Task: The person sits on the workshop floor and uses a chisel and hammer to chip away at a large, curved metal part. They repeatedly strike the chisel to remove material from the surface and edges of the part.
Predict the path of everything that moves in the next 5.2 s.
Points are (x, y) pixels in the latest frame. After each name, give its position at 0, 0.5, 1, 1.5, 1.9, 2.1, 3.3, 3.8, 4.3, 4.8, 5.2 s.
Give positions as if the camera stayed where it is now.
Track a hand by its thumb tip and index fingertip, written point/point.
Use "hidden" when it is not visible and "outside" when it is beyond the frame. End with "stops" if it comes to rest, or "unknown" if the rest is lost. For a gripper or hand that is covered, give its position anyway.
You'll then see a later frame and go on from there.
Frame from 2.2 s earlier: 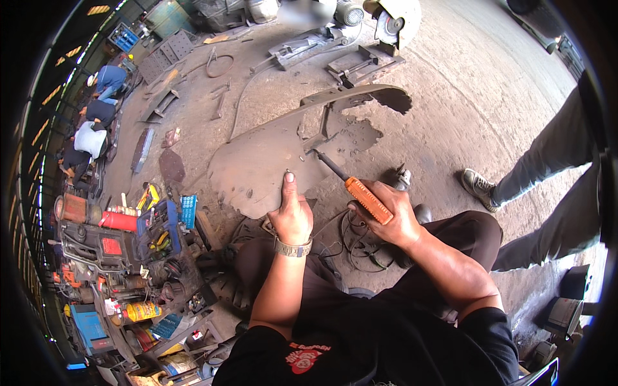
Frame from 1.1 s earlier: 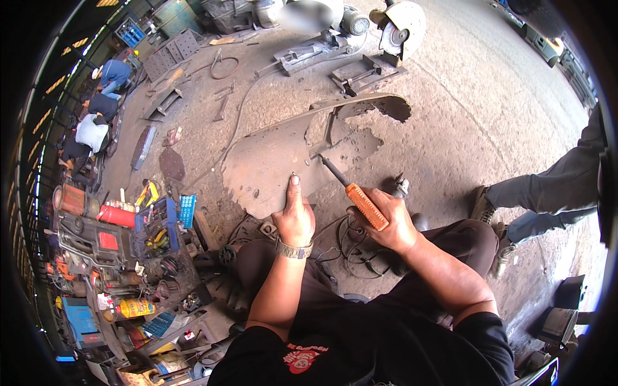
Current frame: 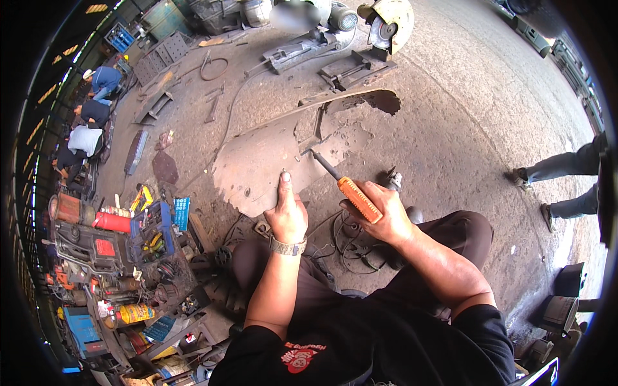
left hand: (284, 176)/(273, 168) (286, 177)/(269, 165) (283, 176)/(270, 166) (285, 176)/(267, 166) (284, 176)/(266, 165) (286, 176)/(270, 167) (285, 176)/(269, 167) (283, 176)/(267, 165) stops

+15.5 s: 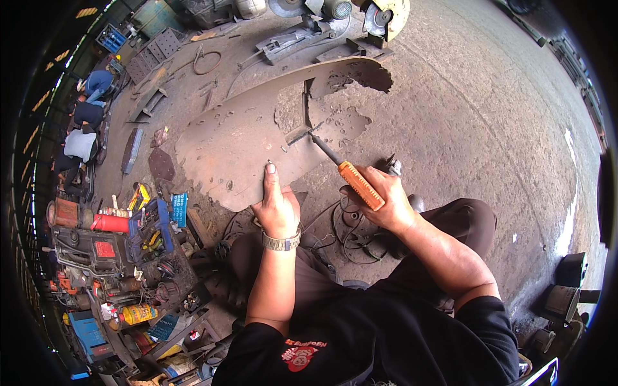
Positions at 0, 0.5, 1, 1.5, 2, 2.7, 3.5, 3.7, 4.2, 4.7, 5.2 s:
worn curved grey welding face shield: (270, 127) (270, 127) (270, 122) (305, 135) (341, 162) (352, 168) (349, 171) (347, 168) (354, 165) (387, 168) (386, 169)
orange-handled pointed chisel-like tool: (348, 171) (347, 171) (371, 162) (378, 133) (360, 93) (400, 82) (382, 119) (398, 109) (396, 108) (383, 107) (375, 110)
left hand: (271, 168)/(248, 156) (271, 167)/(248, 155) (269, 164)/(252, 153) (282, 177)/(296, 171) (276, 185)/(322, 195) (346, 160)/(345, 145) (328, 167)/(330, 153) (322, 166)/(328, 154) (309, 158)/(306, 136) (344, 177)/(338, 148) (348, 185)/(340, 161)
right hand: (345, 194)/(349, 171) (343, 195)/(348, 171) (356, 186)/(368, 157) (383, 151)/(376, 119) (361, 123)/(353, 90) (384, 103)/(390, 90) (371, 137)/(378, 126) (384, 123)/(387, 116) (390, 123)/(386, 110) (379, 135)/(376, 112) (377, 140)/(369, 111)

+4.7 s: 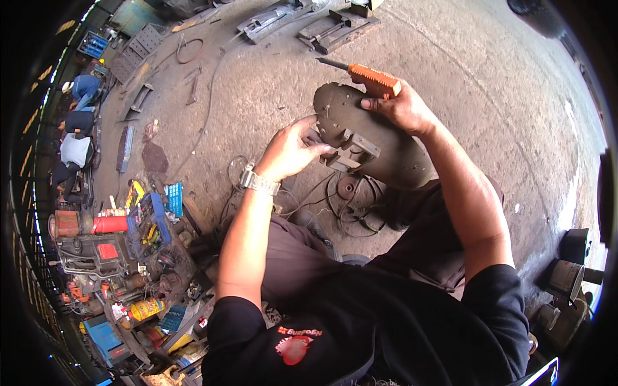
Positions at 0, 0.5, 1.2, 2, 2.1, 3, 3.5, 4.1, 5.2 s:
worn curved grey welding face shield: (372, 137) (371, 139) (376, 138) (328, 125) (321, 121) (309, 91) (312, 89) (328, 110) (331, 117)
orange-handled pointed chisel-like tool: (362, 73) (352, 77) (359, 67) (416, 60) (416, 60) (398, 51) (400, 47) (388, 47) (381, 51)
left hand: (327, 150)/(319, 121) (333, 158)/(323, 134) (336, 154)/(324, 124) (298, 143)/(290, 132) (291, 141)/(284, 133) (271, 155)/(274, 151) (284, 149)/(225, 115) (315, 158)/(280, 125) (315, 156)/(284, 123)
right hand: (360, 103)/(355, 80) (357, 109)/(346, 79) (362, 101)/(351, 69) (398, 75)/(411, 64) (405, 77)/(416, 66) (385, 66)/(385, 54) (390, 60)/(389, 52) (377, 69)/(379, 61) (368, 76)/(372, 63)

